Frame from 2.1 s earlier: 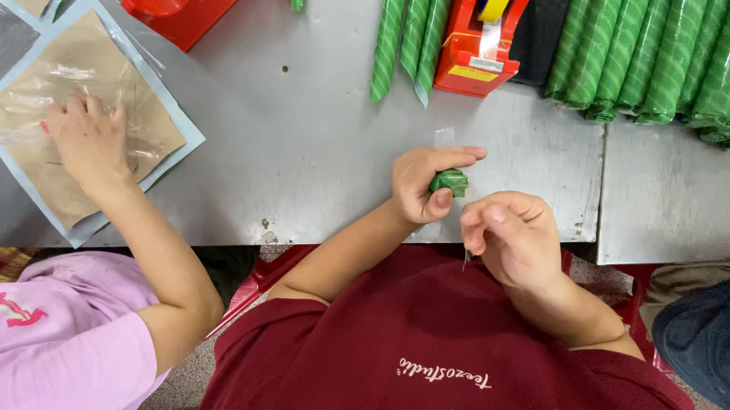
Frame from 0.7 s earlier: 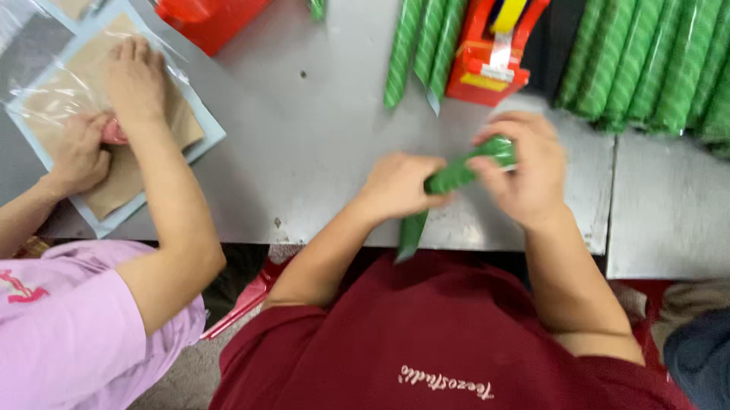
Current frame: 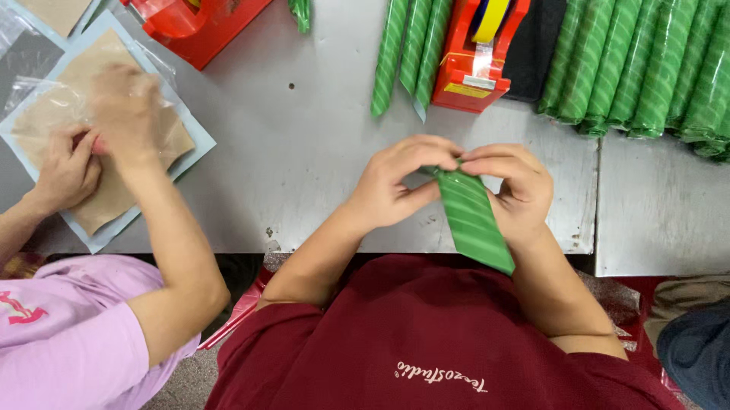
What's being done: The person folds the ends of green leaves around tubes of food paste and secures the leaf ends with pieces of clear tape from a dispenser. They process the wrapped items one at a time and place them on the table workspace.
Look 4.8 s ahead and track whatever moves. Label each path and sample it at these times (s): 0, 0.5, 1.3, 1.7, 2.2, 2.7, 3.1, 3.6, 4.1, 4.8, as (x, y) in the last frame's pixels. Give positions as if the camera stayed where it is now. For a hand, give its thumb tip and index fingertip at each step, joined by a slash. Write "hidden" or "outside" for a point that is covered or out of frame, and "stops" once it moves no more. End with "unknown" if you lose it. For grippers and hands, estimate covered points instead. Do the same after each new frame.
green leaf-wrapped roll: (454, 182) (440, 151) (424, 145) (439, 157) (435, 161) (431, 145) (437, 162) (448, 172) (438, 178) (441, 169)
left hand: (447, 187)/(451, 163) (433, 159)/(447, 149) (430, 150)/(437, 150) (439, 166)/(443, 180) (451, 187)/(447, 186) (433, 159)/(432, 103) (435, 180)/(454, 180) (450, 187)/(457, 192) (433, 168)/(450, 146) (423, 169)/(419, 103)
right hand: (455, 181)/(470, 163) (443, 152)/(428, 124) (439, 167)/(437, 129) (439, 186)/(426, 144) (451, 147)/(430, 138) (430, 179)/(460, 88) (433, 184)/(433, 107) (457, 162)/(451, 144) (436, 180)/(438, 135) (447, 177)/(448, 159)

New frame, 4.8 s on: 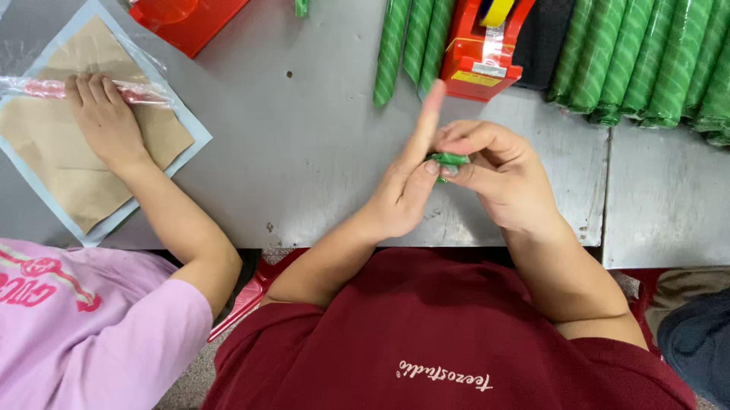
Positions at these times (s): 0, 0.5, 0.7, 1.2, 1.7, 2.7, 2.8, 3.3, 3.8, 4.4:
green leaf-wrapped roll: (447, 164) (444, 158) (446, 157) (451, 161) (434, 148) (450, 175) (449, 171) (463, 177) (457, 176) (445, 146)
piece of clear tape: hidden hidden hidden hidden (475, 146) (492, 177) (488, 182) (485, 160) (479, 188) (453, 172)
left hand: (429, 164)/(425, 95) (435, 152)/(444, 99) (437, 157)/(443, 111) (453, 158)/(456, 161) (424, 146)/(442, 151) (453, 174)/(457, 171) (453, 171)/(460, 167) (470, 186)/(464, 108) (462, 180)/(478, 149) (462, 155)/(465, 128)
right hand: (452, 172)/(454, 153) (455, 157)/(449, 129) (450, 169)/(449, 122) (529, 44)/(521, 52) (483, 141)/(486, 154) (498, 171)/(494, 180) (496, 177)/(492, 183) (528, 156)/(506, 174) (517, 199)/(489, 221) (442, 169)/(449, 178)

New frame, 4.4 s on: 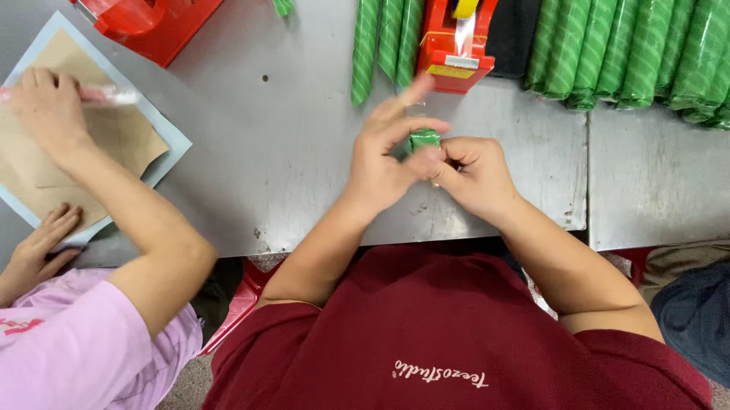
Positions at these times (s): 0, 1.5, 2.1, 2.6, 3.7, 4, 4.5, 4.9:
green leaf-wrapped roll: (365, 43) (360, 25) (497, 148) (475, 172) (462, 111) (471, 122) (476, 141) (465, 131)
left hand: (440, 152)/(442, 124) (375, 8)/outside (413, 223)/(426, 179) (404, 239)/(421, 187) (476, 145)/(471, 126) (454, 145)/(454, 104) (457, 147)/(457, 131) (455, 140)/(447, 128)
right hand: (425, 165)/(433, 174) (580, 115)/(591, 100) (553, 94)/(495, 122) (510, 115)/(479, 139) (461, 134)/(468, 102) (464, 136)/(471, 119) (474, 146)/(480, 123) (459, 139)/(468, 129)

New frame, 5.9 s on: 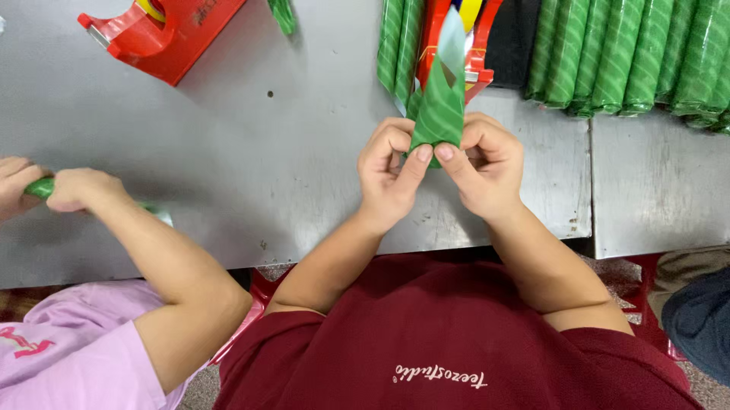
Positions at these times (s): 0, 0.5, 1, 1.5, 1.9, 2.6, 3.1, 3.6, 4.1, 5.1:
green leaf-wrapped roll: (435, 134) (437, 148) (424, 126) (434, 131) (442, 161) (440, 127) (438, 146) (448, 168) (440, 153) (436, 157)
left hand: (428, 145)/(419, 152) (426, 174)/(445, 161) (425, 140)/(439, 157) (435, 148)/(446, 152) (464, 203)/(465, 192) (434, 157)/(418, 97) (440, 162)/(451, 164) (452, 175)/(455, 176) (440, 157)/(456, 144) (432, 160)/(444, 112)
right hand: (435, 146)/(444, 151) (428, 161)/(407, 154) (458, 137)/(424, 116) (457, 158)/(422, 119) (455, 152)/(437, 150) (443, 165)/(464, 82) (444, 175)/(428, 126) (458, 161)/(441, 144) (441, 181)/(444, 160) (452, 151)/(451, 150)

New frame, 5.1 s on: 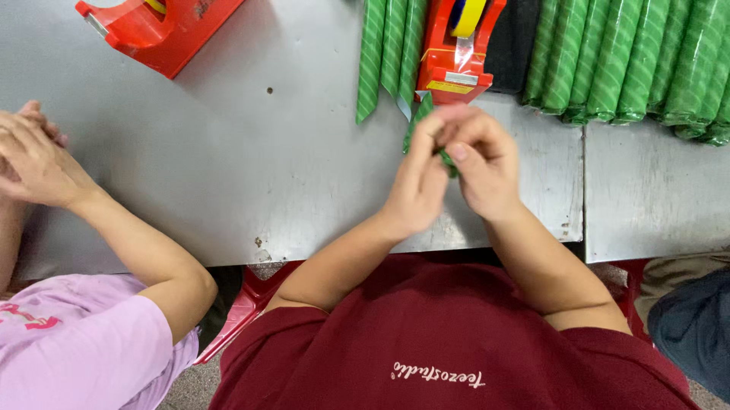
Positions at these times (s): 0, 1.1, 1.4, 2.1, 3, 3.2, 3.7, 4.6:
green leaf-wrapped roll: (443, 154) (450, 151) (442, 147) (436, 137) (466, 172) (464, 170) (455, 141) (487, 197)
piece of clear tape: hidden hidden (466, 54) (486, 167) (494, 198) (483, 207) (456, 173) hidden
left hand: (438, 157)/(452, 109) (454, 147)/(461, 157) (438, 147)/(455, 146) (424, 132)/(449, 137) (484, 192)/(497, 146) (477, 185)/(486, 156) (468, 128)/(471, 122) (453, 202)/(484, 180)
right hand: (459, 148)/(458, 148) (502, 51)/(495, 64) (478, 38)/(478, 56) (487, 169)/(487, 176) (517, 202)/(502, 215) (509, 207)/(497, 226) (454, 158)/(458, 172) (585, 101)/(532, 126)

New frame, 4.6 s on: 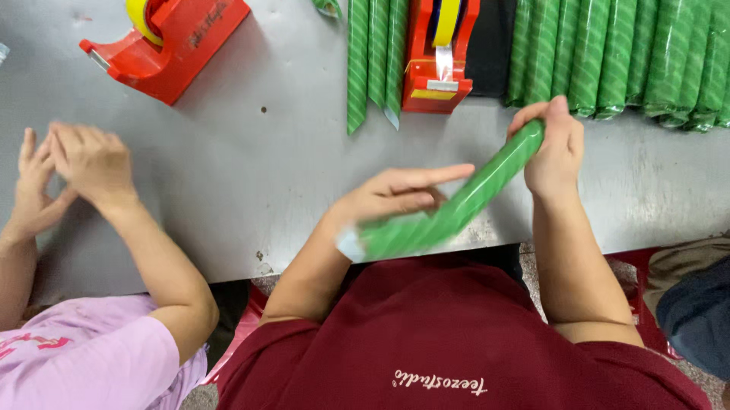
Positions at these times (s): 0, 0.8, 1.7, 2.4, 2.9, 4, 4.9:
green leaf-wrapped roll: (473, 196) (465, 151) (464, 145) (447, 142) (452, 148) (461, 147) (461, 163)
left hand: (432, 204)/(462, 181) (470, 176)/(469, 173) (466, 153)/(467, 171) (458, 155)/(455, 95) (439, 151)/(478, 131) (458, 148)/(475, 144) (460, 158)/(469, 105)
right hand: (559, 95)/(512, 123) (474, 140)/(445, 141) (466, 182)/(453, 138) (459, 170)/(463, 111) (460, 171)/(501, 95) (458, 166)/(473, 138) (479, 149)/(478, 160)

